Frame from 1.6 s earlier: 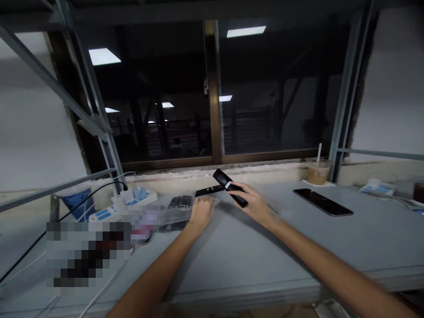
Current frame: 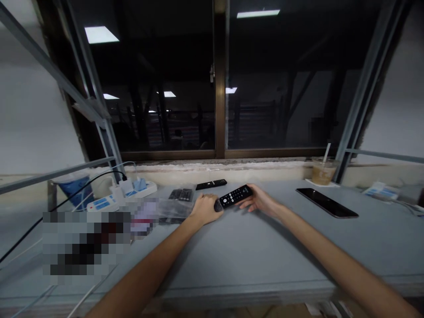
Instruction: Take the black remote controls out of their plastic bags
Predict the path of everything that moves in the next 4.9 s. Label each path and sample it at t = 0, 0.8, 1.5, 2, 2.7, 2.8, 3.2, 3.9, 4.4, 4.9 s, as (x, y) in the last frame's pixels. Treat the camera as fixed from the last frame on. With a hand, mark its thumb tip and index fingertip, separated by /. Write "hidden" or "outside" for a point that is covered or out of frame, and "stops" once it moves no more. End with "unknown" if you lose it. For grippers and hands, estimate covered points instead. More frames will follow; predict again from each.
black remote control: (234, 197) (225, 205) (231, 197) (229, 199) (207, 210) (208, 212) (199, 212) (186, 212) stops
clear plastic bag: (178, 209) (186, 211) (210, 205) (212, 204) (210, 210) (211, 211) (199, 212) (186, 212) stops
clear plastic bag: hidden hidden hidden hidden hidden hidden (254, 194) (248, 190) (218, 205) (221, 205)
left hand: (222, 210)/(218, 204) (228, 210)/(226, 202) (226, 210)/(219, 201) (232, 209)/(226, 194) (236, 213)/(234, 194) (233, 216)/(235, 194) (219, 204)/(220, 194) (196, 199)/(191, 195) (202, 187)/(200, 184) (212, 190)/(208, 182)
right hand: (246, 185)/(237, 195) (235, 196)/(225, 198) (246, 183)/(244, 190) (244, 192)/(238, 185) (235, 198)/(232, 193) unknown

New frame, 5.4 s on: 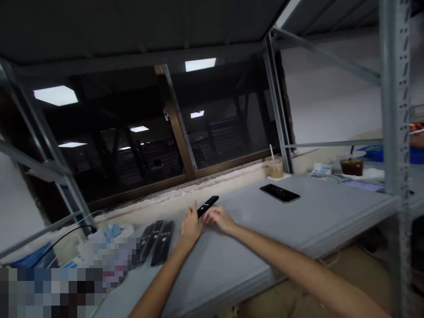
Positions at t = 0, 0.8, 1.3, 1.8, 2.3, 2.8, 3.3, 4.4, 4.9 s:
black remote control: (206, 207) (222, 220) (231, 198) (233, 200) (228, 212) (226, 219) (224, 217) (217, 214) (225, 210)
clear plastic bag: (203, 230) (221, 239) (224, 234) (209, 245) (199, 248) (190, 257) (178, 266) (166, 250) (160, 258)
left hand: (200, 217)/(197, 204) (218, 235)/(204, 214) (216, 236)/(215, 238) (191, 248)/(200, 230) (212, 249)/(208, 246) (201, 246)/(209, 240) (209, 245)/(208, 239) (195, 243)/(203, 232) (200, 242)/(203, 235)
right hand: (209, 216)/(206, 220) (232, 209)/(231, 210) (248, 199)/(243, 199) (246, 202)/(245, 201) (231, 215)/(233, 210) (230, 231)/(226, 220) (224, 223)/(221, 216) (229, 226)/(216, 224) (231, 212)/(234, 203)

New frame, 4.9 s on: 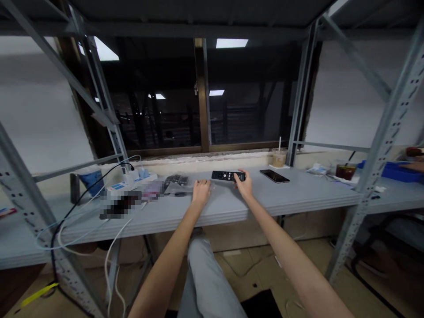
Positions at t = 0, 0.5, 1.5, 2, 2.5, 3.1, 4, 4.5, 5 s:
black remote control: (229, 176) (227, 182) (228, 185) (228, 184) (229, 182) (227, 185) (219, 190) (221, 186) (215, 189)
clear plastic bag: (182, 190) (180, 191) (181, 192) (182, 189) (182, 191) (183, 191) (185, 195) (190, 194) (196, 193)
left hand: (208, 189)/(210, 186) (207, 188)/(207, 184) (211, 186)/(210, 186) (212, 186)/(213, 186) (211, 189)/(212, 186) (213, 193)/(212, 191) (221, 196)/(218, 186) (213, 193)/(211, 188) (220, 193)/(214, 189)
right hand: (235, 175)/(237, 170) (240, 177)/(239, 177) (241, 177)/(240, 178) (241, 177)/(240, 177) (242, 177)/(241, 177) (242, 175)/(237, 177) (227, 183)/(225, 185) (233, 179)/(229, 178) (226, 186)/(226, 185)

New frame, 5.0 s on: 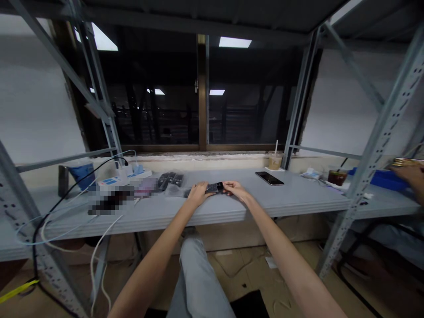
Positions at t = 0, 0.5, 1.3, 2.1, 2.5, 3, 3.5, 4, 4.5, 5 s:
black remote control: (176, 183) (176, 183) (176, 183) (176, 183) (176, 183) (176, 182) (188, 184) (200, 186) (203, 187) (208, 188)
black remote control: (210, 189) (203, 192) (211, 186) (201, 189) (202, 191) (219, 184) (218, 184) stops
clear plastic bag: (176, 183) (176, 183) (176, 183) (176, 183) (176, 183) (176, 182) (188, 184) (200, 186) (203, 187) (208, 188)
clear plastic bag: (191, 192) (197, 191) (207, 187) (206, 189) (205, 191) (218, 184) stops
black remote in plastic bag: (168, 181) (168, 181) (168, 181) (168, 181) (168, 181) (167, 180) (177, 183) (190, 185) (194, 184) (199, 184)
black remote in plastic bag: (162, 182) (162, 182) (162, 182) (162, 182) (162, 182) (159, 182) (165, 184) (174, 186) (183, 183) (190, 184)
left hand: (215, 193)/(209, 189) (220, 198)/(214, 191) (209, 188)/(208, 183) (214, 192)/(211, 185) (216, 195)/(214, 188) (183, 183)/(174, 176) (191, 190)/(184, 183) (197, 182)/(190, 180) (194, 187)/(189, 185) (205, 188)/(201, 184)
right hand: (221, 186)/(221, 185) (219, 192)/(221, 194) (224, 182)/(222, 183) (228, 180)/(222, 181) (221, 187)/(219, 185) (231, 178)/(231, 180) unknown

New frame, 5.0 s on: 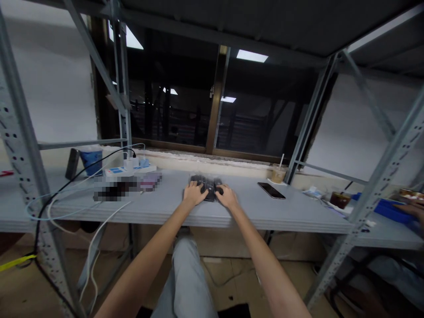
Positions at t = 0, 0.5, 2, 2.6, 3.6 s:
left hand: (207, 190)/(203, 185) (207, 190)/(205, 185) (201, 183)/(200, 183) (193, 187)/(192, 188) (193, 187)/(192, 189)
right hand: (217, 192)/(215, 187) (209, 195)/(211, 191) (225, 187)/(225, 188) (227, 191)/(227, 191) (224, 189)/(226, 191)

